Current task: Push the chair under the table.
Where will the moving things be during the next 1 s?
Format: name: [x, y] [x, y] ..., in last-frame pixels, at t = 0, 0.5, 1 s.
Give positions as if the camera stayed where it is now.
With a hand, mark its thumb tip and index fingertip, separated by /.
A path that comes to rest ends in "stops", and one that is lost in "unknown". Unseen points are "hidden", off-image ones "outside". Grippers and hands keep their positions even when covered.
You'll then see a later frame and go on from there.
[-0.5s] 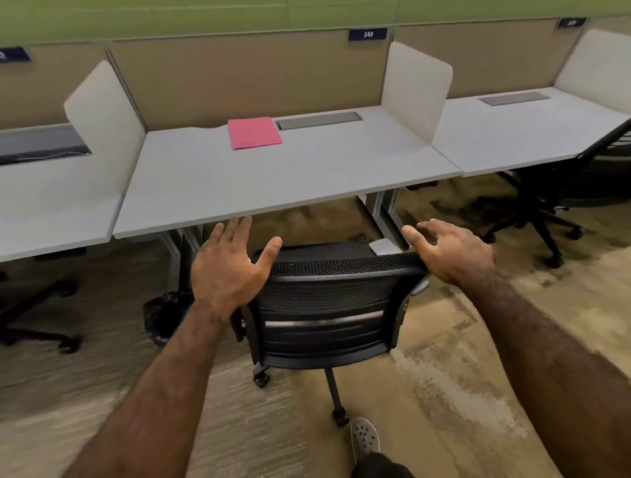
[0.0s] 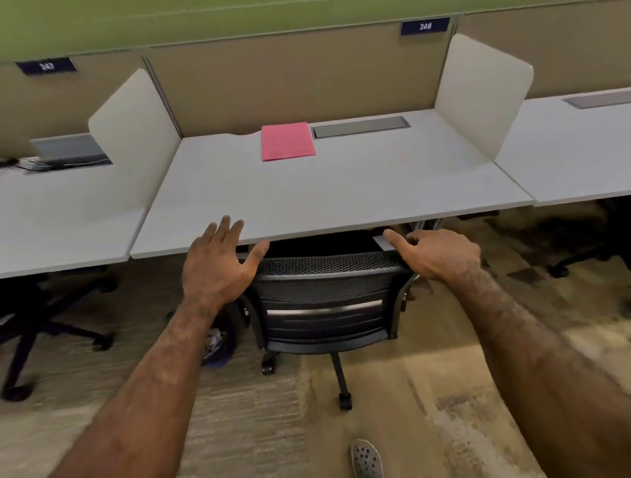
black mesh office chair: [325, 304] [330, 242] [322, 230]
left hand: [263, 243]/[238, 221] [264, 192]/[246, 189] [269, 171]/[241, 170]
right hand: [388, 233]/[410, 236] [370, 172]/[386, 181] [368, 154]/[386, 157]

